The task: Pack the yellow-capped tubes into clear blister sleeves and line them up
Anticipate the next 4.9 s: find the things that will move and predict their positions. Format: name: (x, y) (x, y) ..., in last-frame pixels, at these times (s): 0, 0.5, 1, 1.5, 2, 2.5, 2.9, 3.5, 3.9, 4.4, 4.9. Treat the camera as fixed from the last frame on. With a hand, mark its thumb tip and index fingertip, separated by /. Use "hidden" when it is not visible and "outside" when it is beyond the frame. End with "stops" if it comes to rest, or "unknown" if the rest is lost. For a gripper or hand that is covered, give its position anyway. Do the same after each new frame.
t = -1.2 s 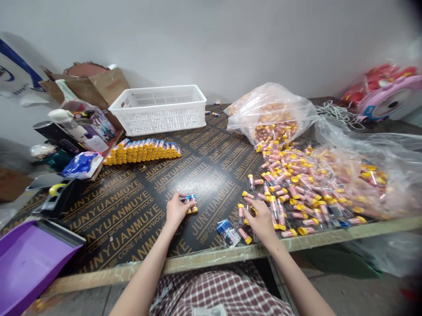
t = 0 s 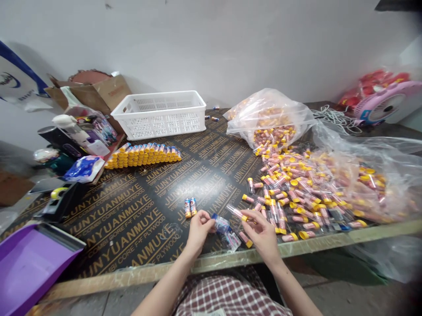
yellow-capped pink tube: (237, 213) (232, 217) (218, 224) (225, 233) (226, 235) (183, 204) (181, 203) (181, 208) stops
yellow-capped pink tube: (245, 239) (245, 239) (245, 239) (245, 239) (245, 239) (245, 239) (246, 235) (245, 228) (237, 220) (228, 222) (221, 232)
clear sleeve with blue print: (220, 221) (209, 212) (208, 215) (224, 230) (225, 232) (182, 203) (181, 202) (181, 207) stops
clear sleeve with blue print: hidden hidden hidden hidden hidden hidden hidden (225, 230) (214, 217) (209, 216) (217, 224)
left hand: (217, 220)/(210, 220) (205, 208)/(204, 212) (210, 211)/(208, 209) (229, 231)/(229, 230) (230, 232)/(230, 232) (191, 206)/(183, 207) (202, 210)/(197, 212) (222, 232)/(220, 232) (217, 221)/(211, 213) (206, 210)/(205, 215) (220, 221)/(219, 218)
right hand: (243, 220)/(240, 214) (239, 230)/(236, 220) (231, 235)/(222, 225) (232, 246)/(227, 212) (233, 249)/(231, 212) (239, 226)/(246, 199) (244, 232)/(242, 227) (244, 227)/(241, 225) (243, 230)/(238, 218) (237, 236)/(231, 224) (232, 240)/(227, 218)

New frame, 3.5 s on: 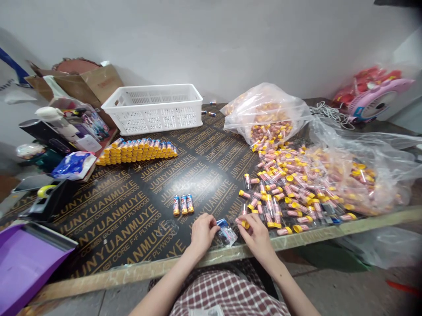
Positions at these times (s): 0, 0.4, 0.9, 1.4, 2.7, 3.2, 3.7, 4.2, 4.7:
yellow-capped pink tube: (242, 224) (234, 216) (225, 219) (218, 228) (215, 229) (170, 205) stops
yellow-capped pink tube: (245, 210) (245, 210) (245, 210) (245, 210) (245, 210) (245, 210) (241, 213) (238, 212) (228, 217)
clear sleeve with blue print: (222, 226) (211, 214) (205, 212) (214, 221) (214, 226) (170, 203) stops
clear sleeve with blue print: hidden hidden hidden hidden hidden hidden (224, 227) (221, 223) (209, 214)
left hand: (218, 227)/(217, 228) (214, 217)/(208, 210) (202, 206)/(202, 211) (217, 217)/(216, 214) (218, 221)/(215, 223) (177, 197)/(170, 201) (219, 226)/(219, 228) (216, 220)/(213, 222) (205, 207)/(204, 210)
right hand: (241, 223)/(237, 221) (240, 226)/(235, 214) (234, 231)/(228, 220) (229, 236)/(224, 214) (224, 246)/(228, 208) (241, 213)/(246, 202) (243, 215)/(242, 201) (242, 217)/(239, 210) (236, 227)/(232, 217)

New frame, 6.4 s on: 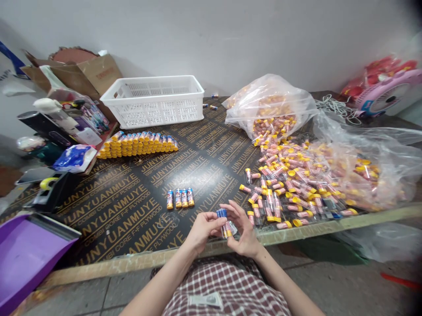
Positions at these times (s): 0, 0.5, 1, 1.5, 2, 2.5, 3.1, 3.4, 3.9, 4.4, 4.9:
yellow-capped pink tube: (225, 224) (225, 224) (175, 198) (166, 200) stops
yellow-capped pink tube: (251, 219) (251, 219) (251, 219) (251, 219) (244, 218) (246, 211) (229, 210) (230, 209) (226, 212) (219, 216) (227, 223)
clear sleeve with blue print: (224, 221) (224, 221) (175, 196) (166, 199) stops
clear sleeve with blue print: hidden hidden hidden hidden (225, 220) (225, 220) (209, 200) (208, 200) (210, 203) (212, 203) (226, 220)
left hand: (228, 220)/(225, 222) (227, 219)/(224, 223) (187, 196)/(182, 199) (170, 191)/(166, 198) (220, 219)/(219, 220) (219, 217)/(216, 218) (210, 201)/(204, 196) (210, 201)/(207, 202) (208, 199)/(207, 205) (216, 209)/(213, 201) (229, 219)/(230, 221)
right hand: (230, 236)/(230, 203) (231, 237)/(231, 202) (237, 219)/(248, 191) (259, 210)/(257, 201) (245, 218)/(242, 201) (245, 212)/(241, 208) (237, 221)/(233, 212) (238, 222)/(234, 213) (235, 224)/(229, 214) (230, 225)/(223, 217) (234, 236)/(230, 203)

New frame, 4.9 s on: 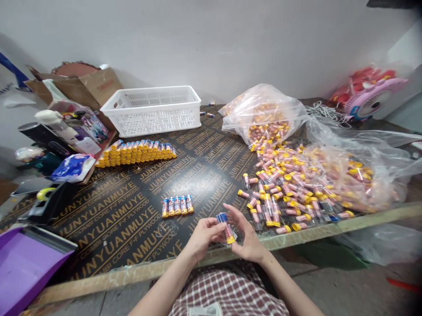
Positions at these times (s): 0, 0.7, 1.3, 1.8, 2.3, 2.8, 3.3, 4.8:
yellow-capped tube in blue sleeve: (183, 205) (183, 205) (183, 205) (189, 201) (195, 199) stops
yellow-capped tube in blue sleeve: (189, 204) (189, 204) (189, 204) (195, 200) (200, 197) stops
yellow-capped pink tube: (177, 205) (177, 205) (181, 204) (183, 203) (189, 200) stops
yellow-capped pink tube: (171, 206) (171, 206) (174, 205) (177, 203) (184, 202) stops
yellow-capped pink tube: (165, 207) (165, 207) (168, 206) (171, 205) (178, 203) stops
yellow-capped pink tube: (226, 229) (228, 229) (178, 202) (166, 206) (173, 205) stops
yellow-capped pink tube: (243, 194) (243, 194) (243, 194) (243, 194) (243, 194) (238, 193) (237, 208) (217, 216)
clear sleeve with blue print: (177, 204) (177, 204) (181, 202) (183, 201) (189, 199) stops
clear sleeve with blue print: (171, 205) (171, 205) (174, 203) (177, 202) (184, 200) stops
clear sleeve with blue print: (165, 205) (165, 205) (168, 204) (171, 204) (178, 202) stops
clear sleeve with blue print: (225, 226) (227, 225) (178, 200) (166, 204) (173, 203) stops
clear sleeve with blue print: hidden hidden hidden hidden hidden (223, 227) (222, 226) (203, 209)
left hand: (227, 224)/(229, 227) (230, 226)/(230, 229) (186, 203)/(182, 206) (172, 202)/(166, 209) (171, 200)/(170, 203) (220, 227)/(218, 226) (216, 226)/(216, 227) (199, 201)/(198, 203)
right hand: (233, 242)/(229, 208) (231, 241)/(233, 207) (224, 229)/(228, 202) (200, 210)/(194, 202) (207, 208)/(202, 196) (239, 195)/(230, 188) (239, 212)/(236, 206) (226, 227)/(219, 218)

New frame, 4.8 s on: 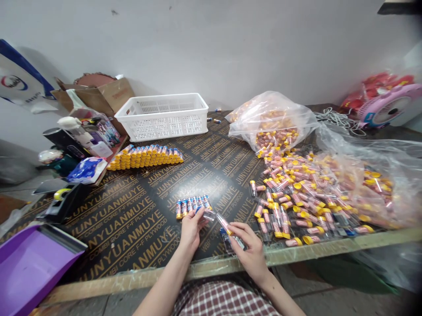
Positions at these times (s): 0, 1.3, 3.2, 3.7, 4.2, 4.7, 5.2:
yellow-capped pink tube: (224, 224) (221, 230) hidden (173, 210) stops
yellow-capped pink tube: (258, 211) (258, 211) (258, 211) (257, 211) (249, 224) (243, 229) (232, 226)
clear sleeve with blue print: (209, 216) (211, 217) hidden (173, 208) stops
clear sleeve with blue print: hidden hidden hidden (230, 236) (228, 233) (223, 229) (211, 219)
left hand: (205, 208)/(204, 210) (217, 218)/(213, 212) unknown
right hand: (233, 237)/(226, 227) (233, 239)/(225, 227) (262, 220)/(259, 211) (259, 228)/(255, 208) (247, 225)/(244, 223) (244, 232)/(239, 228) (240, 239)/(235, 228)

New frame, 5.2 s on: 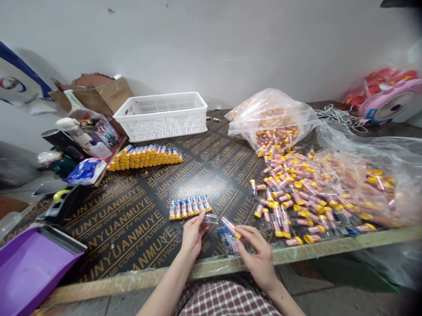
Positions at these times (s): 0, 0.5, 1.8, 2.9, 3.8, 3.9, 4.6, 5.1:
yellow-capped pink tube: (231, 227) (224, 234) (225, 238) (216, 230) (164, 210) stops
yellow-capped pink tube: hidden hidden hidden hidden hidden (264, 215) (254, 214) (249, 213)
clear sleeve with blue print: (210, 219) (218, 223) (224, 234) (215, 227) (164, 208) stops
left hand: (207, 212)/(206, 217) (221, 222)/(220, 219) (229, 235)/(230, 233) (219, 229)/(221, 226) (172, 206)/(163, 211) (170, 207)/(162, 214) (223, 235)/(222, 234) (224, 238)/(218, 239)
right hand: (240, 240)/(234, 228) (236, 243)/(229, 223) (232, 251)/(230, 216) (224, 245)/(217, 213) (242, 221)/(242, 205) (247, 220)/(244, 210) (257, 216)/(251, 198) (249, 216)/(244, 210)

